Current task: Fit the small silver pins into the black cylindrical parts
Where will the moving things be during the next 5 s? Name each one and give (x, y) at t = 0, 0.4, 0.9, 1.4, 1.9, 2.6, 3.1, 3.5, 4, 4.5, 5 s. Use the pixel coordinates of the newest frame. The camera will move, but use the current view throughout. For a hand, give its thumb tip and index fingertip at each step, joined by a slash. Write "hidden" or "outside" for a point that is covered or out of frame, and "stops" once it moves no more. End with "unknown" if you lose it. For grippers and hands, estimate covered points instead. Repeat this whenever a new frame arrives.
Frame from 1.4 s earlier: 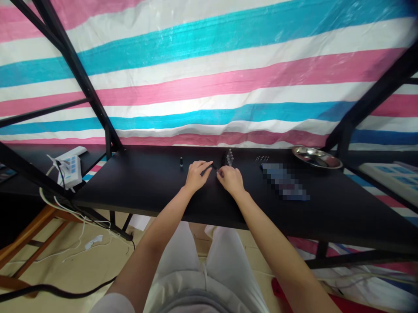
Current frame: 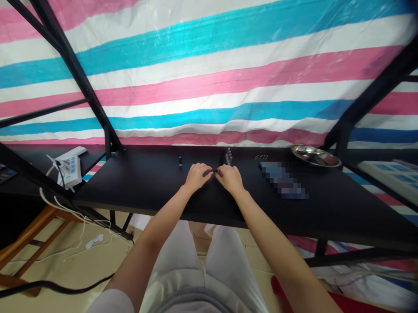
black cylindrical part: (208, 172) (202, 158) (186, 160) stops
left hand: (212, 173)/(212, 171) (201, 159)/(201, 158) (185, 157)/(185, 157) (184, 158)/(184, 157) (193, 151)/(192, 149) (220, 165)/(224, 159) (207, 166)/(208, 163) (202, 165)/(203, 162) stops
right hand: (217, 173)/(217, 173) (214, 171)/(213, 168) (215, 173)/(213, 174) (216, 173)/(214, 174) (220, 171)/(219, 172) (224, 170)/(226, 165) (222, 169)/(225, 162) (222, 170)/(225, 164) (223, 167)/(219, 165) (222, 164)/(220, 163) (222, 163)/(222, 162)

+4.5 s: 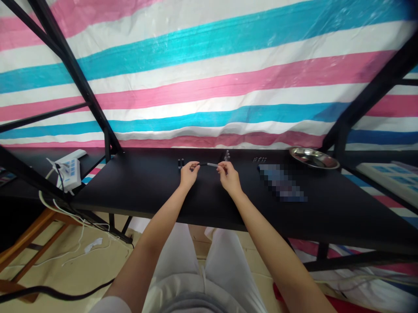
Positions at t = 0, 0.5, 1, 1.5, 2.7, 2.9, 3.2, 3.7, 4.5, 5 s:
black cylindrical part: (201, 164) (203, 164) (206, 170) (210, 166) (187, 160) stops
black cylindrical part: hidden hidden hidden hidden hidden hidden hidden (219, 162) (200, 165) (202, 165)
left hand: (199, 166)/(200, 163) (202, 166)/(202, 164) (209, 173)/(208, 170) (210, 168)/(210, 165) (188, 162)/(188, 159) (192, 161)/(192, 155) (216, 164)/(220, 153) (220, 164)/(221, 163) (201, 167)/(200, 164) (203, 167)/(202, 165)
right hand: (220, 167)/(218, 166) (220, 166)/(220, 165) (215, 170)/(215, 168) (217, 169)/(214, 167) (216, 172)/(213, 168) (221, 172)/(218, 169) (221, 173)/(224, 166) (221, 171)/(225, 165) (215, 174)/(214, 170) (223, 166)/(222, 166)

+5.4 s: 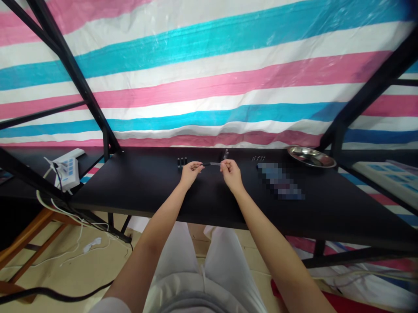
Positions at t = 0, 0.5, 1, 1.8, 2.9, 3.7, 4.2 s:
black cylindrical part: (204, 164) (210, 170) (210, 168) (197, 154) (191, 160) stops
left hand: (204, 166)/(203, 164) (209, 171)/(208, 169) (209, 171)/(210, 169) (195, 153)/(197, 153) (191, 159)/(192, 158) (197, 158)/(198, 152) (219, 162)/(225, 151)
right hand: (222, 164)/(222, 164) (217, 168)/(215, 168) (217, 169)/(213, 167) (216, 168)/(214, 163) (215, 169)/(213, 164) (217, 169)/(215, 164) (223, 171)/(226, 165)

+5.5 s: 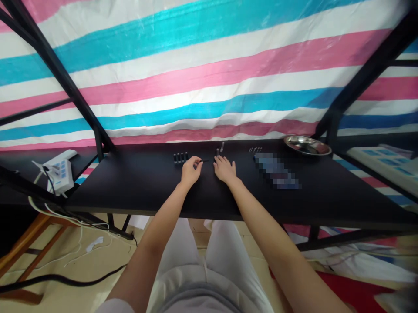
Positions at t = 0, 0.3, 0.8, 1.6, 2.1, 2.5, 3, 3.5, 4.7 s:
black cylindrical part: (199, 162) (198, 161) (200, 159) (207, 160) (192, 153) (192, 156) stops
small silver pin: (217, 152) (211, 153) (211, 157) (212, 160) hidden hidden hidden hidden hidden
left hand: (201, 163)/(202, 161) (199, 161)/(199, 160) (197, 160)/(196, 159) (206, 163)/(207, 161) (190, 150)/(193, 150) (191, 152)/(192, 152) (191, 154)/(193, 152) (191, 152)/(193, 145) (170, 166)/(171, 162)
right hand: (215, 163)/(215, 158) (213, 159)/(211, 158) (218, 153)/(218, 156) (214, 163)/(210, 158) (213, 166)/(210, 157) (213, 166)/(209, 157) (215, 164)/(212, 157) (219, 163)/(216, 158) (214, 151)/(218, 149)

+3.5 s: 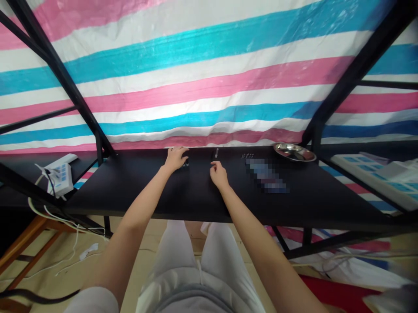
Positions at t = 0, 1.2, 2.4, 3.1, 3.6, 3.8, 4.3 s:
black cylindrical part: hidden (164, 174) (199, 164) stops
small silver pin: (217, 153) (213, 153) (205, 166) (202, 161) (203, 161) (202, 161) hidden
left hand: (187, 157)/(189, 151) (167, 170)/(168, 167) (198, 169)/(201, 161) (195, 164)/(197, 161) (194, 162)/(194, 161) (196, 163)/(195, 162) (192, 162)/(192, 162)
right hand: (214, 168)/(210, 163) (210, 157)/(214, 155) (202, 168)/(200, 166) (203, 164)/(201, 161) (203, 165)/(200, 162) (203, 165)/(201, 162) (199, 165)/(200, 166)

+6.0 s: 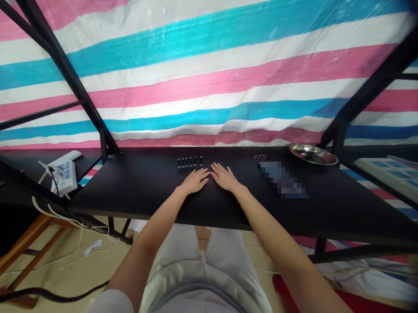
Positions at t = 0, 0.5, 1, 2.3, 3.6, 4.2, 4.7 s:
black cylindrical part: (201, 161) (201, 161) (201, 161) (201, 161) (208, 167) stops
left hand: (208, 180)/(212, 174) (208, 180)/(212, 174) (208, 180)/(211, 173) (204, 173)/(208, 163) (207, 164)/(207, 162) (205, 163)/(205, 166) (203, 161)/(203, 166)

